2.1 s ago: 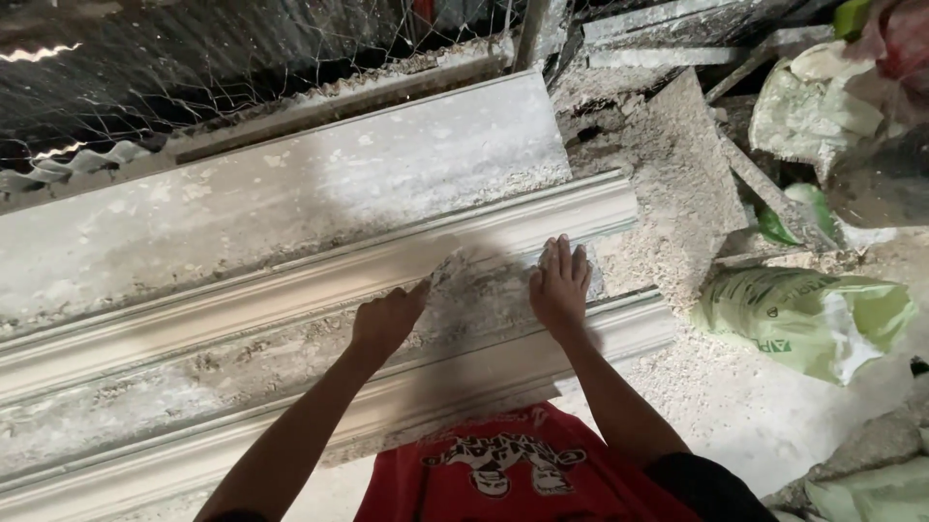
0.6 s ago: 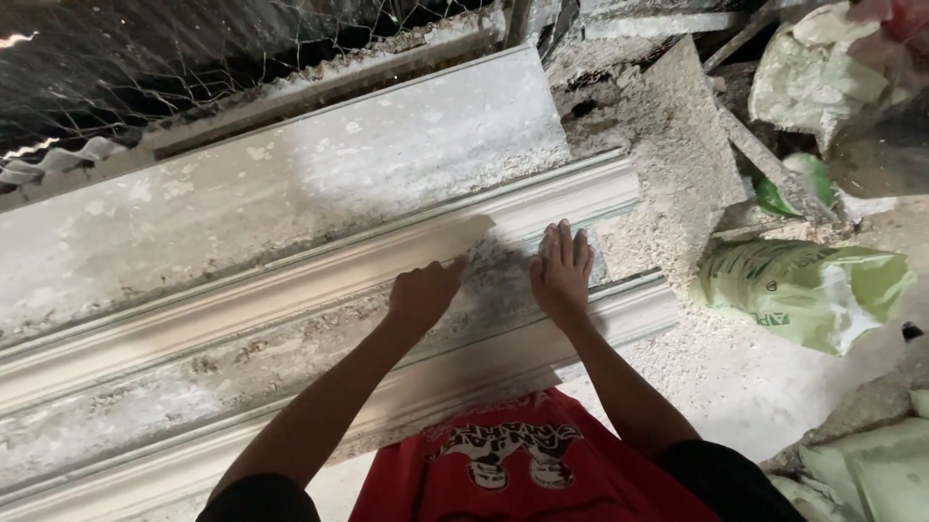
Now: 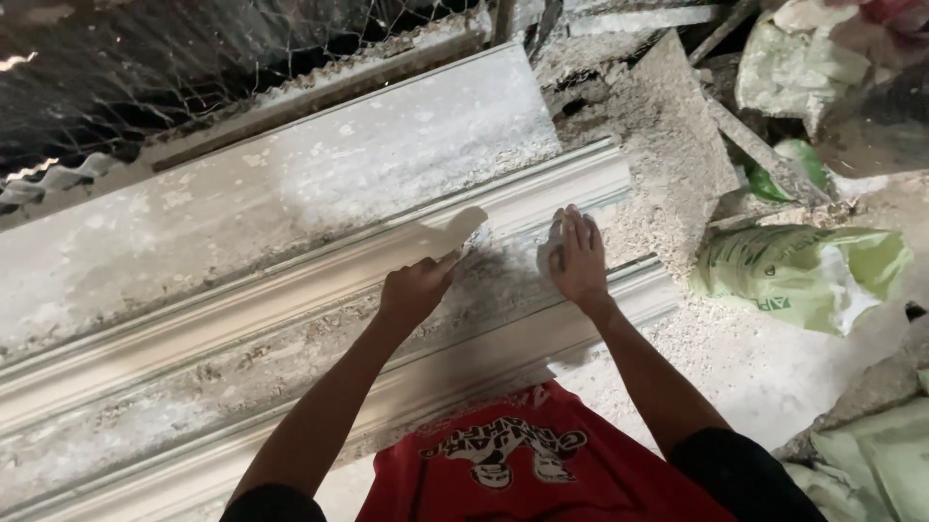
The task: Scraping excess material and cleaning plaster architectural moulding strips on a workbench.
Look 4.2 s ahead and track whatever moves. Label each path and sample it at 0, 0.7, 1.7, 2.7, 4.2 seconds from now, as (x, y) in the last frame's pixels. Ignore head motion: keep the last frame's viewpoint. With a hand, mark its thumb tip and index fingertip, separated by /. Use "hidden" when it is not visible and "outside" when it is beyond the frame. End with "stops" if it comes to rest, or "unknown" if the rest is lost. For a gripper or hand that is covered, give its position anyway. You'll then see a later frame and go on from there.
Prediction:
plaster-covered putty knife: (463, 251) (497, 248) (486, 248) (511, 242) (537, 232)
left hand: (448, 272)/(454, 255) (479, 275)/(487, 256) (461, 280)/(469, 259) (485, 272)/(500, 251) (507, 259)/(526, 239)
right hand: (554, 253)/(566, 215) (564, 237)/(588, 207) (560, 240)/(582, 208) stops

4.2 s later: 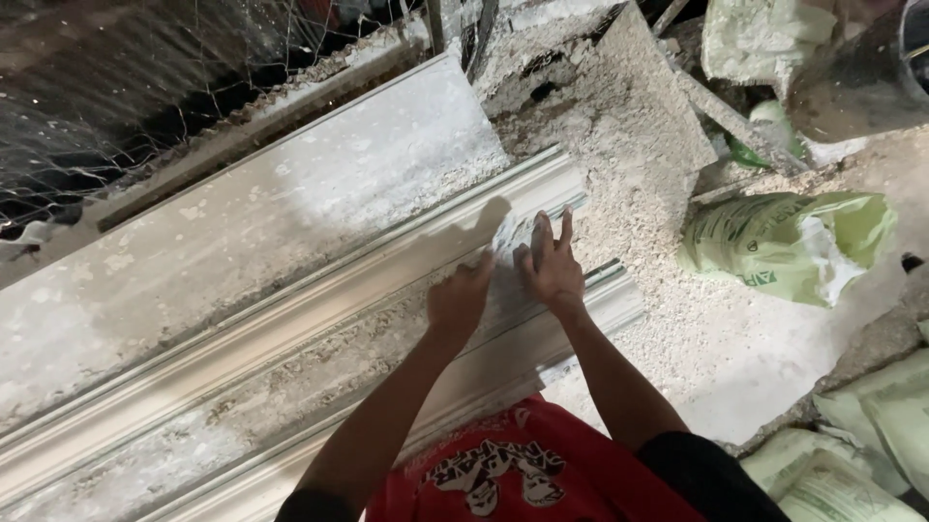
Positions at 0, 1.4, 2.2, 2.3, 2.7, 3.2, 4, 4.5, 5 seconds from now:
plaster-covered putty knife: (499, 244) (534, 226) (542, 220) (549, 223) (578, 203) (498, 142) (407, 382) outside outside
left hand: (473, 274)/(489, 253) (524, 261)/(523, 236) (526, 258)/(530, 235) (543, 234)/(536, 251) (577, 216)/(578, 205) (490, 157)/(494, 147) (416, 417)/(401, 391) outside outside
right hand: (523, 253)/(541, 214) (528, 255)/(555, 213) (536, 252)/(564, 216) (536, 253)/(566, 216) (531, 264)/(563, 222) (535, 251)/(570, 212) (549, 212)/(562, 199) (448, 267)/(462, 271) outside

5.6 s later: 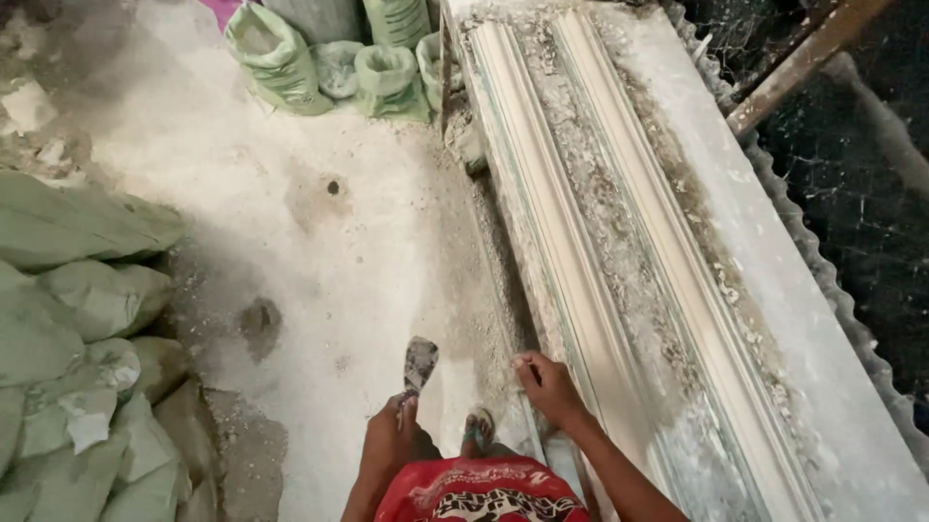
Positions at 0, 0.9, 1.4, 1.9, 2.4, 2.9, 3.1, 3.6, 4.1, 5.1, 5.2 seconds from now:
plaster-covered putty knife: (415, 378) (378, 67) (488, 59) (514, 30) (524, 19) (528, 14) (523, 13) stops
left hand: (411, 409)/(411, 406) (386, 85)/(385, 93) (492, 58)/(485, 88) (498, 38)/(502, 51) (503, 28)/(518, 23) (512, 31)/(510, 34) (508, 23)/(506, 26) (506, 24)/(507, 26) (508, 24)/(508, 25) (504, 19)/(505, 19) (504, 17)/(506, 15)
right hand: (520, 371)/(514, 365) (494, 163)/(488, 163) (491, 81)/(510, 73) (511, 28)/(525, 28) (521, 21)/(528, 29) (529, 13)/(530, 25) (524, 12)/(525, 24) stops

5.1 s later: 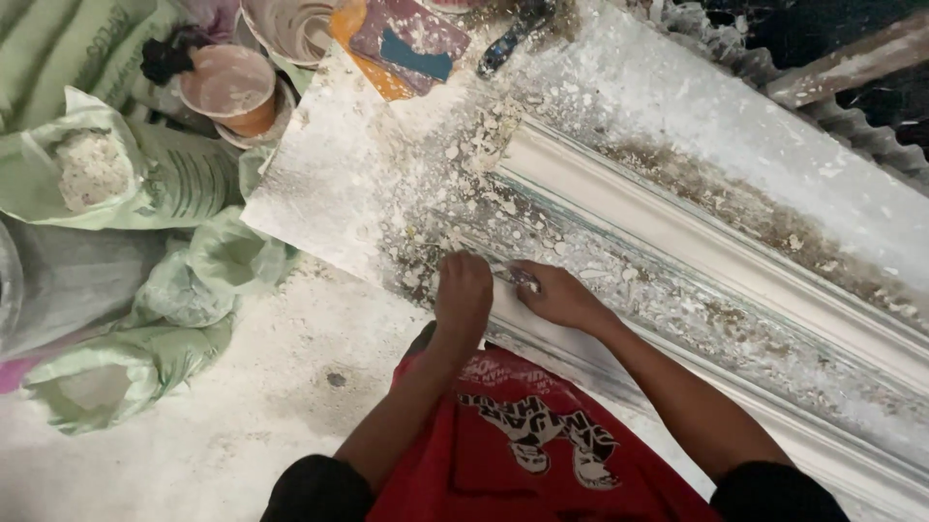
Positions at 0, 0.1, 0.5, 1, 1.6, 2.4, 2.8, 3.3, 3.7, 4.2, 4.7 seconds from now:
plaster-covered putty knife: (505, 271) (499, 266) (500, 268) (495, 265) (492, 266) (540, 277) (509, 268) (539, 283) (544, 284) (484, 263) (483, 258)
left hand: (472, 264)/(469, 259) (471, 264)/(467, 256) (471, 262)/(467, 259) (467, 259)/(464, 257) (463, 259)/(463, 263) (461, 262)/(445, 236) (460, 263)/(443, 240) (460, 267)/(442, 244) stops
right hand: (516, 283)/(505, 260) (514, 283)/(504, 259) (513, 289)/(505, 264) (507, 288)/(500, 262) (502, 289)/(497, 268) (530, 275)/(525, 266) (515, 274)/(516, 261) (537, 282)/(533, 273) (533, 280)/(532, 269) (506, 291)/(497, 268) (513, 282)/(503, 263)

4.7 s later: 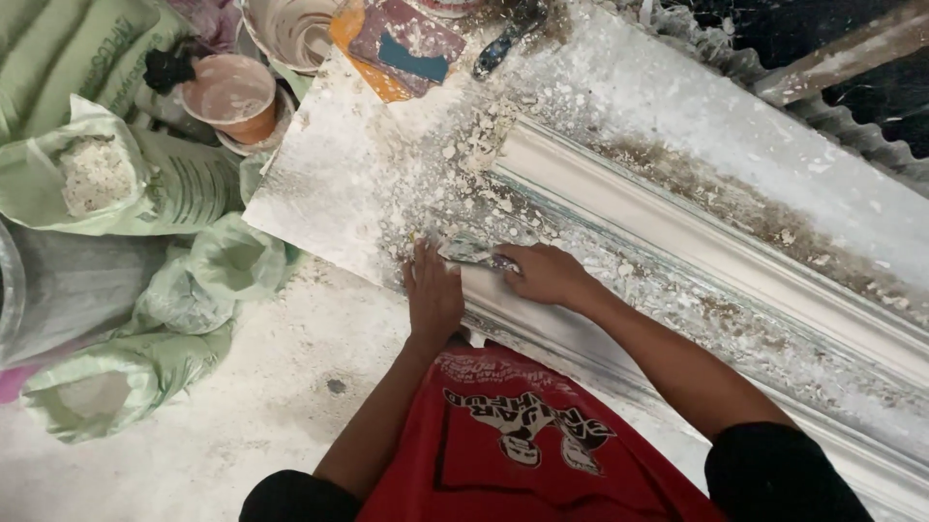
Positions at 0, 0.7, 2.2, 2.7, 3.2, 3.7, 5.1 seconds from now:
plaster-covered putty knife: (482, 257) (480, 258) (477, 215) (486, 222) (489, 224) (452, 216) (481, 236)
left hand: (459, 273)/(440, 249) (456, 271)/(433, 246) (454, 212)/(453, 206) (476, 223)/(473, 216) (480, 228)/(473, 221) (440, 220)/(446, 213) (443, 220)/(451, 224)
right hand: (512, 278)/(502, 261) (510, 279)/(498, 261) (651, 339)/(685, 357) (636, 344)/(673, 362) (637, 341)/(674, 356) stops

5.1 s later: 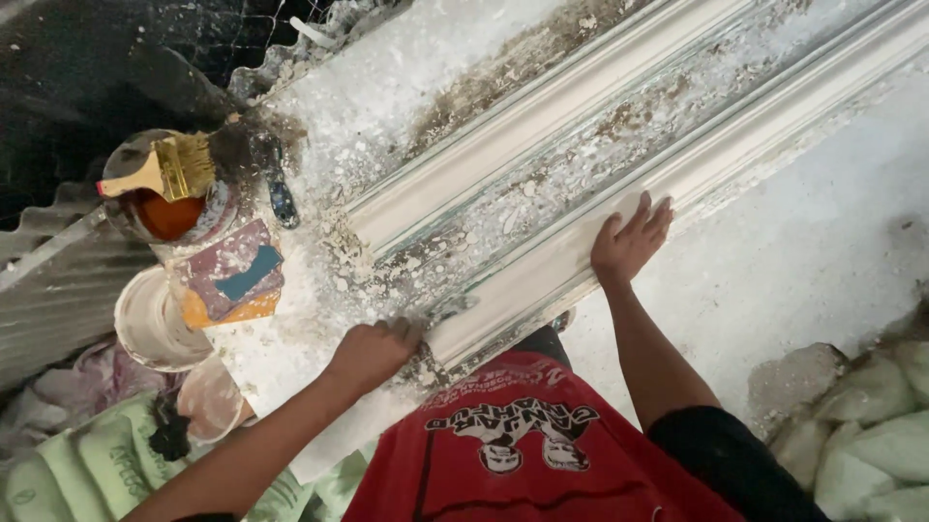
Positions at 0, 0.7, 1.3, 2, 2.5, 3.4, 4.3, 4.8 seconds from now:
plaster-covered putty knife: (438, 312) (463, 302) (490, 280) (395, 329) (399, 329) (514, 243) (424, 294) (491, 240)
left hand: (406, 339)/(413, 332) (439, 316)/(445, 310) (454, 307)/(462, 301) (384, 350)/(381, 335) (392, 351)/(384, 339) (504, 257)/(493, 253) (418, 312)/(407, 303) (486, 257)/(472, 254)
right hand: (612, 219)/(643, 195) (607, 219)/(637, 194) (611, 220)/(637, 195) (604, 216)/(630, 193) (600, 214)/(626, 189) (587, 217)/(614, 191) stops

